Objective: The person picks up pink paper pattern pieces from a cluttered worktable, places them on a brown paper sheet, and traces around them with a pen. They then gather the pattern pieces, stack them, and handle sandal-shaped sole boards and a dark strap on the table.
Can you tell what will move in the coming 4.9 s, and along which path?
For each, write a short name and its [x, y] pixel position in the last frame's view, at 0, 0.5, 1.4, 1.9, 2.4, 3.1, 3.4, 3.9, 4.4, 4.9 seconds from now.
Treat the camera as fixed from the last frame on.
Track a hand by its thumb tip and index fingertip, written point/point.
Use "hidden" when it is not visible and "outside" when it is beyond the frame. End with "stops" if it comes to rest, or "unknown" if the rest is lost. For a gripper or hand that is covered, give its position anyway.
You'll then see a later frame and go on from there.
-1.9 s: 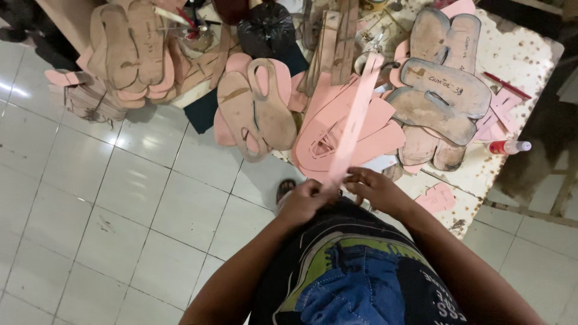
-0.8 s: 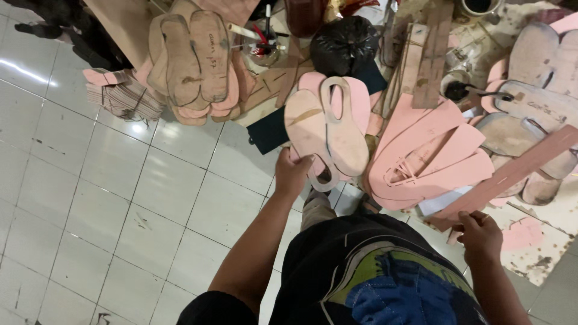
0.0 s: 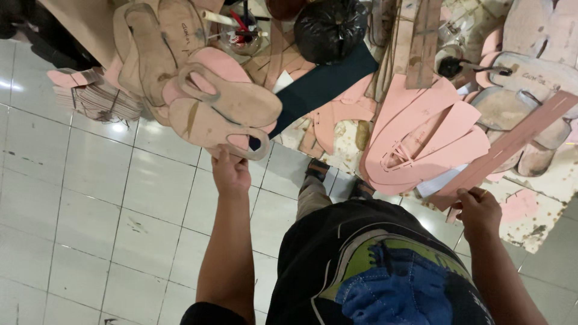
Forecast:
long pink slotted strip: [504, 150] [515, 155] [487, 163] [535, 169] [512, 156] [527, 154] stops
stack of long U-shaped pink patterns: [421, 135] [421, 135] [416, 139] [362, 145] [304, 114] [296, 110] [346, 134] [392, 142] [319, 121] [308, 115]
left hand: [219, 141]/[217, 137] [251, 154]/[241, 160] [356, 159]/[350, 160] [300, 173]/[303, 168] [265, 151]/[262, 142] [262, 169]/[266, 143] [308, 186]/[313, 159] [321, 148]/[340, 139] [295, 147]/[293, 136] [281, 150]/[256, 133]
right hand: [460, 187]/[461, 190] [455, 188]/[454, 189] [416, 188]/[411, 187] [436, 199]/[433, 199] [449, 199]/[447, 196] [412, 190]/[415, 184] [388, 171]/[389, 156] [427, 159]/[428, 154] [428, 175]/[436, 170] [487, 173]/[505, 169]

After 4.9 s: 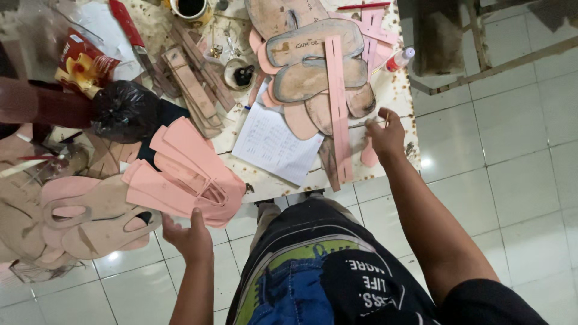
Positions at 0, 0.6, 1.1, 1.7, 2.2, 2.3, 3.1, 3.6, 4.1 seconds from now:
long pink slotted strip: [339, 108] [339, 108] [373, 121] [383, 130] stops
stack of long U-shaped pink patterns: [188, 173] [157, 159] stops
stack of gray-edged sole boards: [313, 63] [313, 63] [311, 52] [311, 55] [293, 77] [297, 76] [313, 145] [217, 142] [217, 170]
pink rectangular pattern piece: hidden hidden hidden hidden hidden hidden [309, 68] [311, 65] [300, 130]
left hand: [196, 210]/[168, 211] [276, 158]/[267, 149] [274, 110]/[253, 109] [277, 109]/[279, 103] [278, 114]/[280, 110] [281, 124]/[284, 128] [279, 181]/[283, 165] [225, 193]/[223, 181] [231, 219]/[222, 204]
right hand: [366, 117]/[380, 104] [329, 101]/[352, 81] [364, 132]/[371, 136] [351, 95]/[363, 80] [333, 129]/[340, 131] [344, 116]/[356, 113] [336, 176]/[329, 153] [324, 72]/[347, 43] [322, 117]/[325, 116]

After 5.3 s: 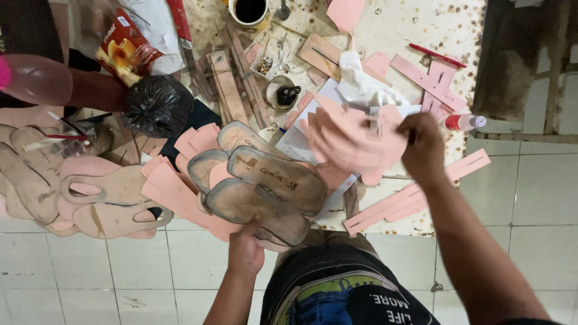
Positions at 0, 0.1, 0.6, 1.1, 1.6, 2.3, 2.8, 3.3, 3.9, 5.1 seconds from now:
stack of gray-edged sole boards: [260, 185] [260, 184] [259, 183] [249, 182] [234, 181] [233, 175] [236, 155] [265, 138] [275, 125] [266, 119]
bunch of curved pink slotted patterns: [354, 140] [357, 149] [403, 90] [361, 128] [361, 128] [361, 128] [361, 128] [361, 128] hidden hidden
crossed pink strap patterns: [433, 86] [433, 86] [433, 86] [433, 86] [398, 73] [380, 68] [380, 68] hidden hidden hidden
open white notebook: [303, 144] [303, 144] [303, 144] [303, 144] [303, 144] [303, 144] [367, 200] [380, 181] [342, 138] [319, 138]
small pink tapered pattern piece: [381, 174] [381, 174] [381, 174] [381, 174] [381, 174] [381, 174] [381, 174] [381, 174] [381, 174] [411, 134]
left hand: [258, 218]/[261, 208] [259, 218]/[260, 210] [260, 214]/[259, 202] [251, 212]/[246, 197] [240, 213]/[231, 198] [241, 207]/[229, 191] [241, 200]/[237, 189] [259, 193]/[262, 189] [275, 179]/[263, 149] [262, 171]/[262, 144]
right hand: [409, 129]/[403, 127] [399, 151]/[399, 148] [395, 120]/[403, 123] [368, 150]/[372, 155] [360, 137]/[367, 118] [359, 162]/[354, 153] [352, 148]/[343, 148] [333, 145]/[322, 144] [304, 163]/[278, 145] [403, 143]/[407, 138]

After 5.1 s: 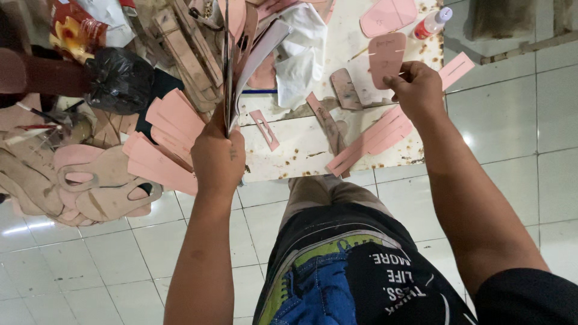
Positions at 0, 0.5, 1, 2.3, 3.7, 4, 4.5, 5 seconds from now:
long pink slotted strip: [397, 116] [397, 116] [397, 116] [397, 116] [397, 116] [397, 116] [372, 108] [365, 116]
stack of gray-edged sole boards: [227, 72] [229, 73] [226, 72] [221, 70] [214, 75] [214, 72] [216, 69] [220, 68]
open white notebook: [255, 61] [257, 64] [254, 62] [244, 69] [235, 88] [233, 87] [234, 86] [239, 86]
small brown tapered template: [345, 89] [340, 88] [361, 74] stops
short brown strap template: [326, 124] [326, 124] [325, 119] [344, 91] [342, 105] stops
white cloth: [300, 56] [300, 56] [300, 56] [300, 56] [336, 80] [307, 66] stops
small pink rounded tongue pattern: [388, 137] [388, 137] [388, 137] [388, 137] [388, 137] [381, 138] [359, 148] [359, 148]
left hand: [235, 129]/[229, 100] [235, 126]/[229, 97] [233, 125]/[227, 96] [232, 124]/[224, 97] [223, 128]/[219, 102] [223, 128]/[220, 118] [223, 126]/[221, 107] [226, 127]/[222, 100]
right hand: [388, 78]/[393, 72] [342, 105]/[352, 92] [327, 132]/[341, 120] [346, 85]/[363, 61] [393, 82]/[394, 65] [380, 151]/[409, 125] [382, 126]/[389, 100] [383, 116]/[387, 110]

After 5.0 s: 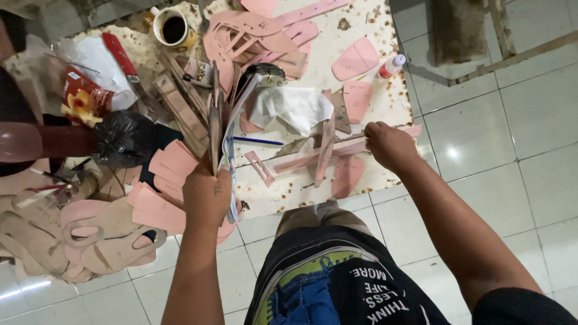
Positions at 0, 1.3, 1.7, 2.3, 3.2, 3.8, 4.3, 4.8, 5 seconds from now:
long pink slotted strip: [347, 148] outside hidden hidden hidden hidden hidden hidden hidden
stack of gray-edged sole boards: [215, 117] [217, 125] [213, 128] [323, 124] [337, 131] [294, 154] [294, 148] [303, 166] [272, 181]
open white notebook: [233, 131] [246, 114] [247, 120] [355, 85] stops
left hand: [224, 168]/[218, 145] [223, 176]/[213, 157] [234, 182]/[220, 169] [358, 174]/[341, 148] [309, 178]/[297, 170] [285, 199]/[286, 193] [286, 186]/[285, 178] [300, 202]/[294, 188] [276, 225]/[275, 208]
right hand: [367, 142]/[370, 137] outside outside [346, 157]/[340, 160] [380, 138]/[378, 135] [371, 146]/[369, 138] [354, 145]/[354, 131] [359, 159]/[350, 155] [375, 141]/[376, 124]

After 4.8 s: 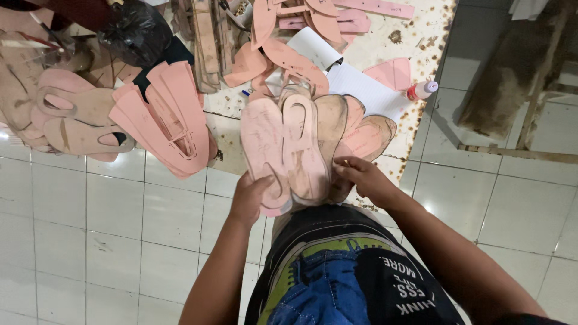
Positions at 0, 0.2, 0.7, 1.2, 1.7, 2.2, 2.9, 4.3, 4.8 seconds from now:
stack of gray-edged sole boards: [291, 149] [256, 147] [305, 175] [222, 154] [199, 159] [243, 161] [172, 176] [188, 164] [203, 167]
brown double sole board: [375, 135] [375, 135] [375, 135] [343, 149] [370, 149] hidden hidden hidden hidden
pink rectangular pattern piece: hidden hidden [304, 173] [304, 173] [304, 173] [304, 173] [304, 173] [319, 172] [289, 124]
pink horseshoe pattern marked 38: [296, 70] [296, 70] [296, 70] [296, 70] [296, 70] [296, 70] [282, 82] [323, 27] [323, 27]
left hand: [271, 178]/[273, 164] [239, 188]/[246, 172] [263, 191]/[260, 162] [214, 200]/[211, 172] [198, 197]/[206, 178] [222, 197]/[220, 190] [174, 220]/[166, 204] [176, 201]/[190, 183] [187, 197]/[202, 182]
right hand: [343, 169]/[337, 162] [365, 161]/[374, 147] [362, 162]/[360, 162] [376, 135]/[403, 114] [432, 135]/[429, 135] [328, 123]/[326, 118] [305, 107]/[320, 81] [340, 166]/[351, 150] [324, 143]/[323, 142]

